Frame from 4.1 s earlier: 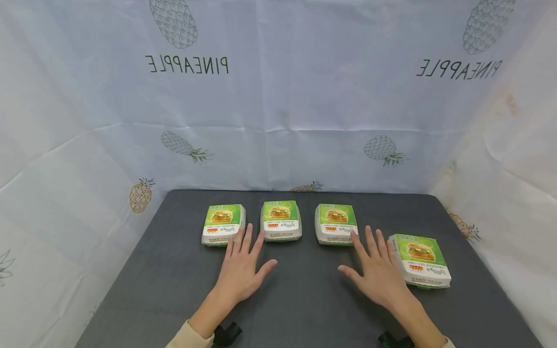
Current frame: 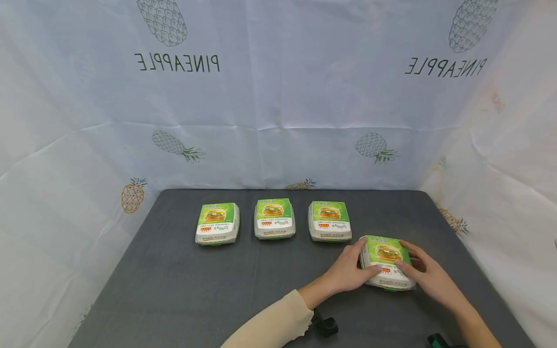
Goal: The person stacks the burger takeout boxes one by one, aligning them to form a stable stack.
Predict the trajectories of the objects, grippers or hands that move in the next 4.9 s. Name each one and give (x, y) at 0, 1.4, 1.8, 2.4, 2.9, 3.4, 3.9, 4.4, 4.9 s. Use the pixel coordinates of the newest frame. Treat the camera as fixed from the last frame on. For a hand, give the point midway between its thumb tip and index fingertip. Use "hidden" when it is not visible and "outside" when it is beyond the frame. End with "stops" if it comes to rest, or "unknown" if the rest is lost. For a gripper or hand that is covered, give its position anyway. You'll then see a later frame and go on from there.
green and white burger box: (387, 262) (342, 266) (328, 266) (309, 267) (302, 271) stops
left hand: (376, 254) (328, 259) (315, 259) (295, 259) (288, 265) stops
right hand: (402, 254) (356, 261) (343, 263) (324, 264) (319, 268) (319, 269) (329, 261) (342, 243) (350, 225)

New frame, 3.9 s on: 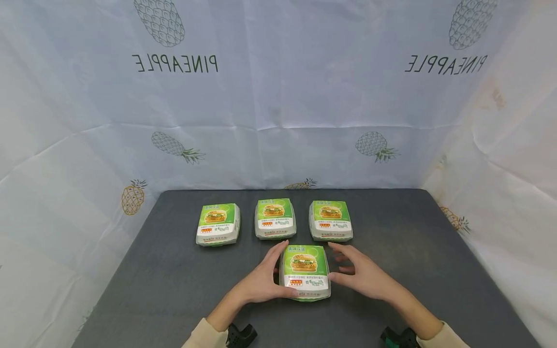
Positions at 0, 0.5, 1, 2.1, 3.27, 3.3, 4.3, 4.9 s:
green and white burger box: (331, 220) (331, 220) (331, 220) (331, 221) (333, 221) (333, 221) (334, 223) (327, 235)
right hand: (330, 261) (344, 242) (351, 225) (345, 215) (349, 215) (349, 215) (352, 219) (344, 231)

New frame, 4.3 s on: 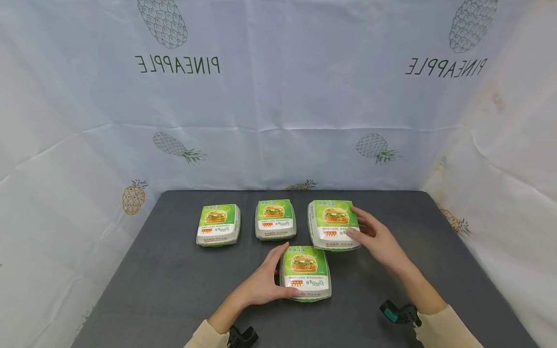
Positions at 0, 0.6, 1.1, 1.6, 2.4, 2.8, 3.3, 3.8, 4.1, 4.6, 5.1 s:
green and white burger box: (334, 224) (327, 236) (320, 247) (316, 250) (308, 257) stops
left hand: (294, 268) (294, 268) (294, 267) (293, 266) (290, 251) (289, 250) (289, 250) (283, 244) (274, 234) (266, 218) (269, 214)
right hand: (352, 220) (344, 232) (337, 242) (334, 245) (328, 250) stops

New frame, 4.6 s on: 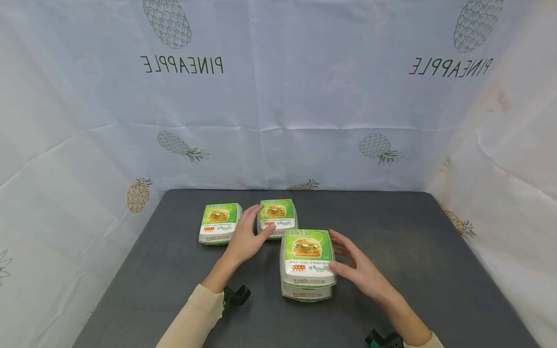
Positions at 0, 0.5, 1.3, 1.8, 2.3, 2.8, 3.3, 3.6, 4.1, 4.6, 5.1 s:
green and white burger box: (278, 218) (278, 218) (279, 218) (279, 218) (278, 217) (279, 209) (278, 198) (279, 196) (283, 199) (289, 208) (298, 223)
left hand: (268, 217) (271, 214) (270, 215) (270, 216) (271, 216) (271, 209) (267, 198) (267, 197) (271, 200) (278, 211) (287, 225)

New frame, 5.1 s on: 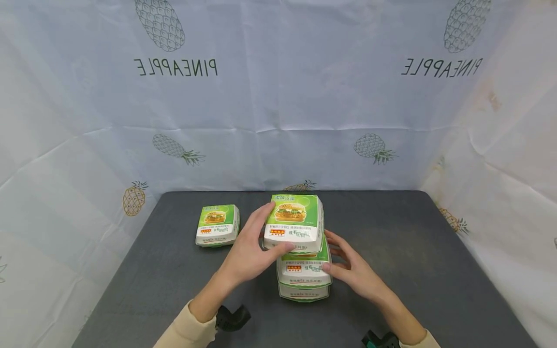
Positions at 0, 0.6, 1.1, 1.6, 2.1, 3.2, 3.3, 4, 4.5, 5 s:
green and white burger box: (293, 223) (299, 235) (301, 236) (303, 238) (306, 240) stops
left hand: (283, 226) (291, 237) (292, 238) (294, 240) (292, 241) (291, 242) (291, 243) (261, 241) (224, 223) (211, 216)
right hand: (325, 249) (327, 249) (336, 239) (329, 242) stops

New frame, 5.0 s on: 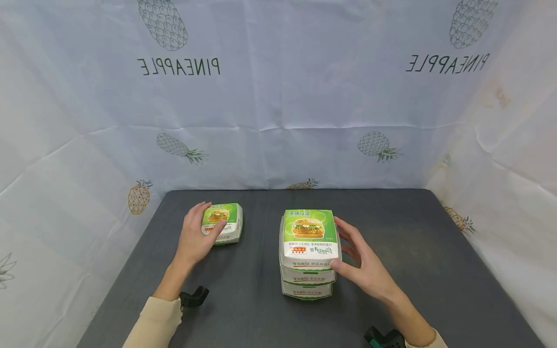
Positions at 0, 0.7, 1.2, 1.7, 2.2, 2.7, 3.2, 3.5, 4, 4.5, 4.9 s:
green and white burger box: (221, 223) (222, 223) (222, 222) (227, 217) (233, 210) (243, 199) (249, 191) (252, 187) (265, 189) (283, 201) (294, 209)
left hand: (215, 215) (214, 223) (213, 222) (219, 217) (225, 210) (234, 201) (241, 191) (244, 187) (257, 190) (275, 202) (287, 212)

